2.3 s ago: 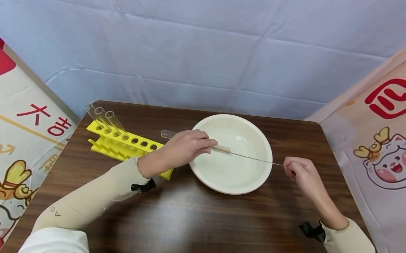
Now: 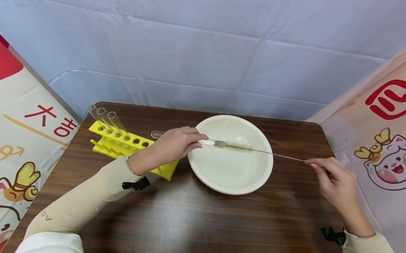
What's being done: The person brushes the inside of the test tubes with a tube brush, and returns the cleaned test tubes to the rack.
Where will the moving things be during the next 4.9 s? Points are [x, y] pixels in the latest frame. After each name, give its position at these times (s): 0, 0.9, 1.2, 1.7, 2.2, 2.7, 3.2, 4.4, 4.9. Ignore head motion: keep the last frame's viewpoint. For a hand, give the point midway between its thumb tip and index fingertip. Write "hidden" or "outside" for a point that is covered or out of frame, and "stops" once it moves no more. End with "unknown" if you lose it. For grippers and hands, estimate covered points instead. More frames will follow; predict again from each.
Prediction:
clear glass test tube: [188, 139] [186, 139] [188, 140] [194, 144] [200, 144] [203, 145] [205, 145] [203, 144] [199, 143]
wire-handled tube brush: [263, 152] [265, 151] [259, 153] [248, 155] [235, 155] [218, 149] [215, 149] [222, 150] [231, 151]
left hand: [209, 143] [208, 143] [210, 145] [215, 148] [221, 150] [224, 151] [225, 151] [222, 150] [218, 149]
right hand: [314, 161] [318, 166] [312, 169] [299, 167] [286, 168] [267, 164] [262, 166] [278, 167] [284, 169]

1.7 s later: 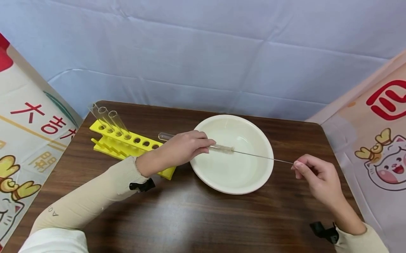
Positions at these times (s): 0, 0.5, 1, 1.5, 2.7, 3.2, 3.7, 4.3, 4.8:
clear glass test tube: [195, 143] [201, 144] [204, 144] [206, 144] [204, 144] [200, 143] [195, 142] [190, 141] [189, 142]
wire-handled tube brush: [249, 155] [236, 155] [219, 149] [216, 149] [223, 150] [232, 151] [239, 154] [248, 156] [256, 157]
left hand: [216, 148] [222, 150] [225, 151] [226, 151] [223, 150] [219, 149] [215, 148] [209, 146] [208, 146]
right hand: [300, 167] [286, 168] [267, 164] [263, 166] [278, 167] [284, 169] [286, 171] [299, 166] [312, 165]

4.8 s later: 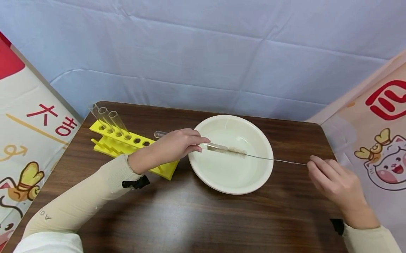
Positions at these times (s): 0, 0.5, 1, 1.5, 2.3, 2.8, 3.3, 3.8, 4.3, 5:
clear glass test tube: [190, 142] [190, 142] [190, 142] [189, 141] [195, 141] [198, 142] [204, 145] [206, 146] [209, 147] [210, 151]
wire-handled tube brush: [258, 157] [266, 159] [266, 160] [267, 160] [252, 155] [239, 153] [222, 150] [217, 150] [218, 150] [222, 154]
left hand: [210, 146] [209, 146] [209, 146] [208, 146] [215, 146] [220, 149] [224, 152] [227, 153] [229, 153] [229, 157]
right hand: [315, 165] [323, 165] [321, 169] [325, 177] [308, 175] [294, 173] [277, 171] [268, 171] [268, 168] [269, 172]

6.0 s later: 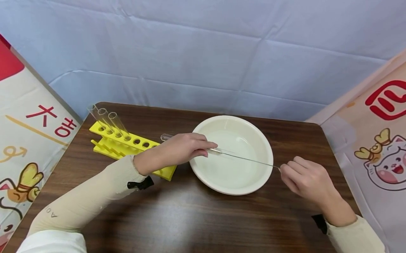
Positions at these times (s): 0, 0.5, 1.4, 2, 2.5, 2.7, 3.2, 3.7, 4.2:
clear glass test tube: [197, 146] [193, 144] [187, 143] [186, 144] [184, 144] [177, 140] [180, 137] [168, 118] hidden
wire-handled tube brush: [235, 156] [239, 157] [247, 159] [253, 162] [261, 163] [269, 160] [273, 162] [262, 169] hidden
left hand: [217, 152] [212, 150] [207, 148] [206, 149] [203, 148] [199, 144] [201, 139] [183, 115] unknown
right hand: [288, 170] [294, 171] [302, 176] [309, 183] [321, 183] [328, 184] [323, 183] [311, 189] unknown

